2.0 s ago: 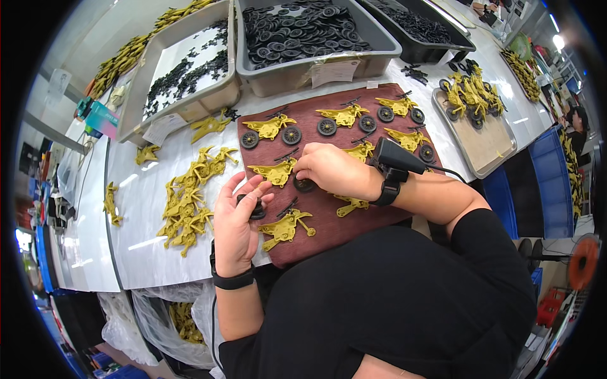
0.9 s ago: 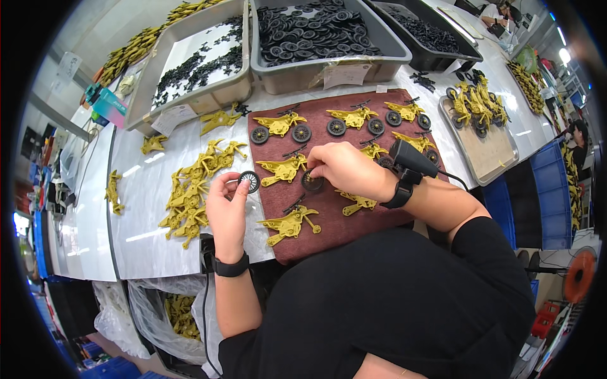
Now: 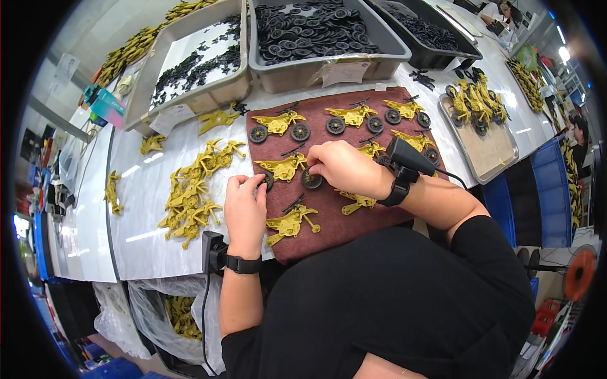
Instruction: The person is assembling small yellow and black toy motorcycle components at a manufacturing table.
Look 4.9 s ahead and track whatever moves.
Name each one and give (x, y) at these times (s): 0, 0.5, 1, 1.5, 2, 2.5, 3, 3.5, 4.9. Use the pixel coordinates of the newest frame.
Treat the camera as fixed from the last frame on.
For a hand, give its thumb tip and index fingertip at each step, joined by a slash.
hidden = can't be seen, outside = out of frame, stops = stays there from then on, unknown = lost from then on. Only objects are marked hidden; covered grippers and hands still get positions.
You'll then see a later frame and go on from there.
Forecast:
black toy wheel: hidden (248, 199) (293, 227) (317, 230) stops
black toy wheel: hidden hidden hidden (261, 248) (269, 252) (271, 248) stops
left hand: (264, 188)/(260, 177) (266, 185)/(250, 174) (266, 213)/(277, 211) (276, 240)/(255, 226) (282, 248)/(261, 233) (287, 248)/(264, 231) (250, 270)/(249, 268) (243, 279)/(241, 275) (306, 185)/(313, 166)
right hand: (312, 170)/(317, 167) (306, 169)/(307, 157) (306, 224)/(296, 214) (325, 220)/(320, 213) (320, 224)/(327, 214) (318, 223)/(328, 214) (339, 39)/(344, 25) (329, 74)/(318, 59) (330, 54)/(335, 49)

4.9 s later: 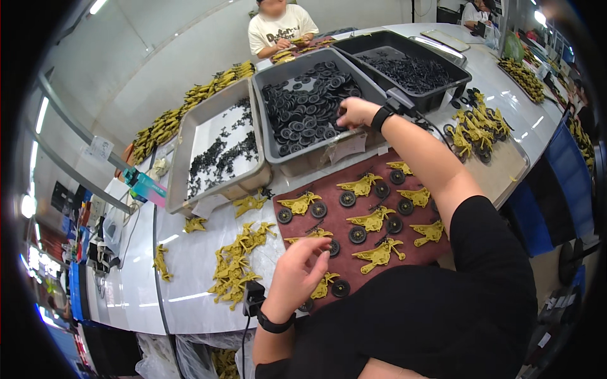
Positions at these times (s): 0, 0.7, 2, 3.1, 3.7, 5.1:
left hand: (324, 256)/(328, 241) (323, 266)/(323, 256) (321, 270)/(320, 259) (329, 271)/(331, 261) (335, 270)/(337, 260) (314, 234)/(328, 234)
right hand: (336, 127)/(339, 119) (334, 112)/(338, 110) (345, 121)/(348, 118) (335, 128)/(338, 127) (341, 127)/(345, 122) (378, 239)/(369, 225)

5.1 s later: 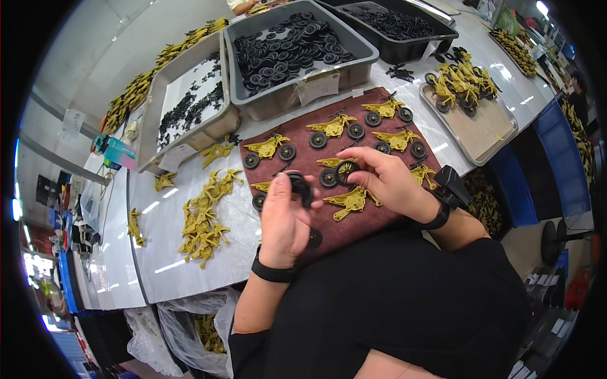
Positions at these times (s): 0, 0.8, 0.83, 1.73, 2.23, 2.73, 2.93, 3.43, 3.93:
black toy wheel: (347, 172) (339, 216) stops
black toy wheel: (300, 187) (312, 203) (321, 206) (381, 202) stops
black toy wheel: hidden hidden hidden (347, 192) (357, 197) (404, 184) (396, 189) (397, 189) (402, 184)
black toy wheel: hidden hidden hidden hidden hidden (355, 202) (366, 204) (369, 205) (435, 172)
left hand: (279, 176)/(295, 176) (310, 202)/(317, 197) (323, 205)/(328, 200) (347, 202)/(343, 184) (355, 208)/(349, 187) (359, 210)/(361, 178) (371, 218)/(369, 180) (377, 222)/(367, 175) (368, 217)/(364, 176)
right hand: (351, 181)/(340, 165) (336, 208)/(327, 192) (336, 206)/(326, 188) (386, 194)/(383, 188) (379, 201)/(377, 190) (408, 178)/(405, 171) (400, 186)/(399, 180) (395, 188)/(396, 183) (438, 167)/(433, 163)

